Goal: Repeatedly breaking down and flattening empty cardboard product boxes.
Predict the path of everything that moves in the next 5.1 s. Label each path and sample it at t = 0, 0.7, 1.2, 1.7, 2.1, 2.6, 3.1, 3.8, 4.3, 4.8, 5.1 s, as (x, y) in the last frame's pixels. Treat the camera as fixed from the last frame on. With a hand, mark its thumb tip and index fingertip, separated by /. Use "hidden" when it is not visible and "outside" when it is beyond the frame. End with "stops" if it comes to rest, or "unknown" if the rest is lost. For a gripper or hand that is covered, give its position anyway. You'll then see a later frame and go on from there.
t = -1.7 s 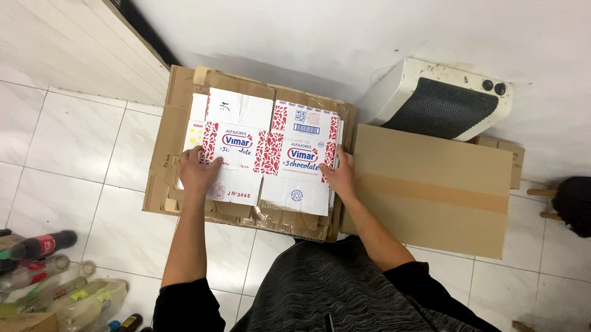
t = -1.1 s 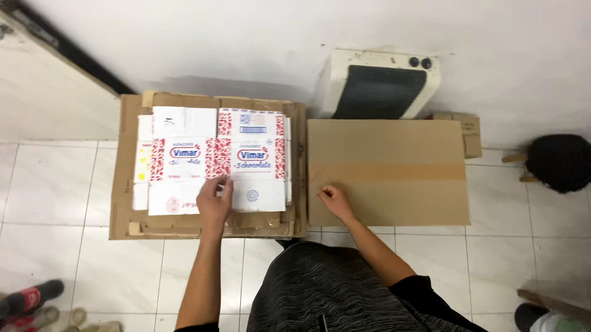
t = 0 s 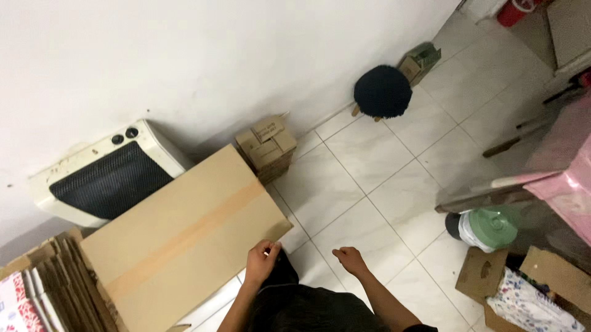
small brown Triple cardboard box: (267, 143) (266, 146) (267, 155) (272, 136) (265, 123) (202, 185) (178, 225) (180, 223) (178, 223) (181, 212) (182, 211)
left hand: (279, 242)/(273, 256) (272, 162)/(262, 172) (263, 173)/(244, 183) (265, 155)/(252, 161) (257, 147)/(242, 155) (187, 215)/(178, 225) (166, 239)/(147, 242) (173, 224)/(138, 220) (100, 239)/(134, 227) (90, 247)/(125, 223) (137, 235)/(146, 234)
right hand: (332, 250)/(345, 257) (306, 159)/(310, 164) (290, 160)/(293, 152) (301, 140)/(295, 135) (295, 124)/(296, 115) (239, 184)/(241, 160) (209, 225)/(216, 197) (196, 234)/(207, 195) (225, 193)/(219, 194) (238, 165)/(223, 170) (217, 185)/(219, 178)

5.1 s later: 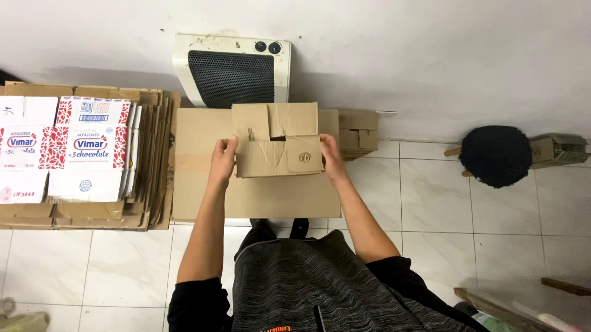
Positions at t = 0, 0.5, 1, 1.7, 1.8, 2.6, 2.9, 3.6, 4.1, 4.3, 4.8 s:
small brown Triple cardboard box: (277, 140) (276, 143) (276, 141) (281, 145) (281, 145) (286, 148) (273, 149) (122, 156) (102, 160) (109, 163) (98, 161)
left hand: (231, 135)/(235, 138) (276, 137)/(239, 109) (244, 126)/(229, 105) (248, 154)/(237, 114) (248, 159)/(237, 114) (245, 142)/(215, 118) (223, 155)/(193, 124) (22, 170)/outside (10, 167)/outside (25, 166)/(6, 157) (6, 163)/outside
right hand: (321, 139)/(319, 132) (277, 163)/(313, 128) (304, 154)/(326, 130) (298, 179)/(316, 150) (303, 177)/(322, 147) (346, 154)/(349, 149) (337, 149)/(337, 143) (186, 160)/(193, 140) (143, 165)/(163, 149) (145, 166)/(171, 151) (154, 160)/(175, 155)

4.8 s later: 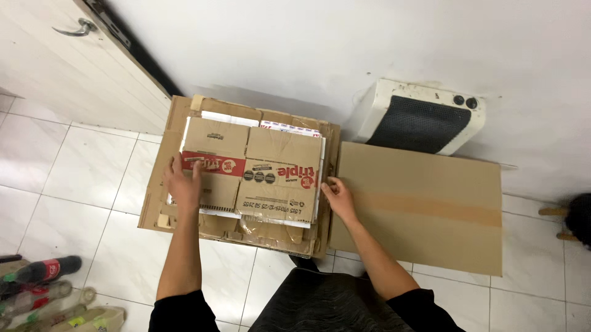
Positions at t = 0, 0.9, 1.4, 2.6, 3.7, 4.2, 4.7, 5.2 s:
small brown Triple cardboard box: (501, 186) (501, 186) (501, 186) (471, 178) outside (478, 192) (424, 198) (421, 197)
left hand: (199, 164)/(179, 155) (409, 233)/(405, 235) (518, 258)/(510, 248) (446, 197)/(423, 192) (557, 206)/(523, 193) (439, 218)/(414, 206) (389, 216)/(366, 196) (408, 193)/(372, 166)
right hand: (321, 183)/(329, 179) (475, 306)/(469, 315) (526, 280)/(519, 288) (476, 200)/(475, 192) outside/(586, 198) (497, 214)/(493, 203) (448, 220)/(449, 202) (424, 217)/(447, 192)

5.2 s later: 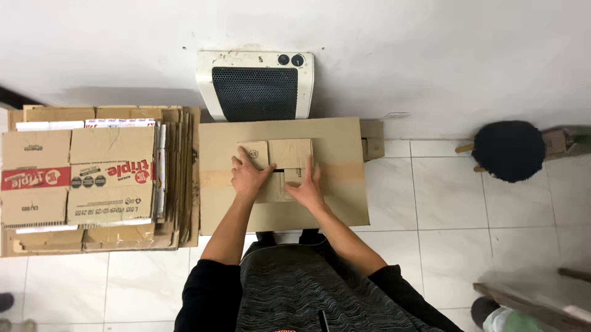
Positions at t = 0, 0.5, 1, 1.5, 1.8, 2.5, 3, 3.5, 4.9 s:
small brown Triple cardboard box: (276, 170) (281, 168) (279, 168) (284, 151) (279, 156) (280, 156) (286, 157) (289, 152) (186, 164)
left hand: (275, 166)/(238, 147) (256, 163)/(240, 145) (210, 141)/(231, 146) (238, 138)/(237, 128) (274, 153)/(237, 130) (242, 141)/(229, 123) (247, 148)/(239, 128) (239, 152)/(226, 133) (102, 179)/(73, 164)
right hand: (286, 189)/(310, 158) (300, 180)/(322, 157) (332, 160)/(325, 161) (328, 155)/(331, 147) (295, 169)/(324, 154) (318, 174)/(333, 145) (318, 193)/(333, 164) (335, 181)/(341, 163) (252, 167)/(260, 150)

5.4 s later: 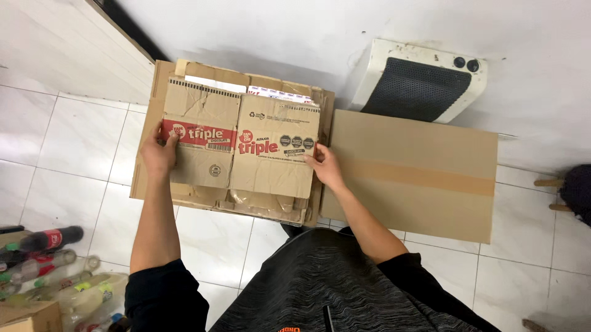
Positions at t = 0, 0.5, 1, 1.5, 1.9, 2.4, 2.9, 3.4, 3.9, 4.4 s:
small brown Triple cardboard box: (485, 157) (485, 157) (485, 157) (485, 157) (485, 157) (485, 157) (485, 157) (485, 157) (473, 148) (535, 154)
left hand: (178, 136)/(162, 121) (190, 133)/(173, 124) (186, 130)/(166, 121) (257, 165)/(256, 166) (357, 220)/(356, 226) (439, 240)/(432, 244) (499, 226)/(487, 223) (447, 177)/(425, 174) (430, 168)/(405, 163) (469, 175)/(447, 169)
right hand: (302, 157)/(312, 146) (296, 160)/(313, 146) (295, 156)/(314, 144) (345, 198)/(344, 198) (407, 273)/(403, 280) (478, 287)/(469, 295) (505, 255)/(498, 264) (466, 184)/(460, 190) (456, 172)/(457, 170) (503, 175)/(503, 175)

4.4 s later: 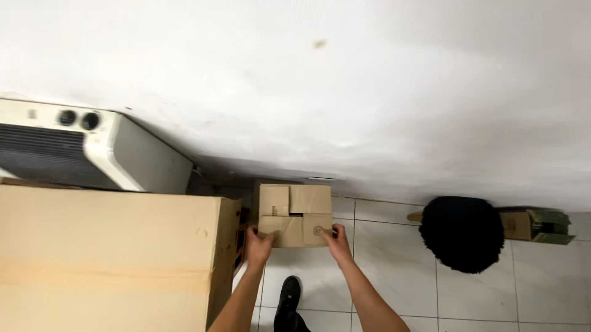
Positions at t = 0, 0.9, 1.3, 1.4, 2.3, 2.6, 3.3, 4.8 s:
small brown Triple cardboard box: (295, 215) (165, 252) (47, 278) (34, 282) (68, 267) (15, 296) outside (66, 268)
left hand: (273, 234)/(256, 226) (153, 255)/(123, 235) (91, 255)/(46, 223) (86, 256)/(43, 221) (34, 243)/(74, 235) outside/(38, 224) (30, 267)/outside (34, 279)/(43, 205)
right hand: (317, 229)/(330, 224) (230, 256)/(257, 220) (124, 290)/(169, 249) (113, 291)/(155, 251) (169, 277)/(196, 250) (165, 277)/(173, 247) (22, 321)/(132, 263) (154, 297)/(207, 255)

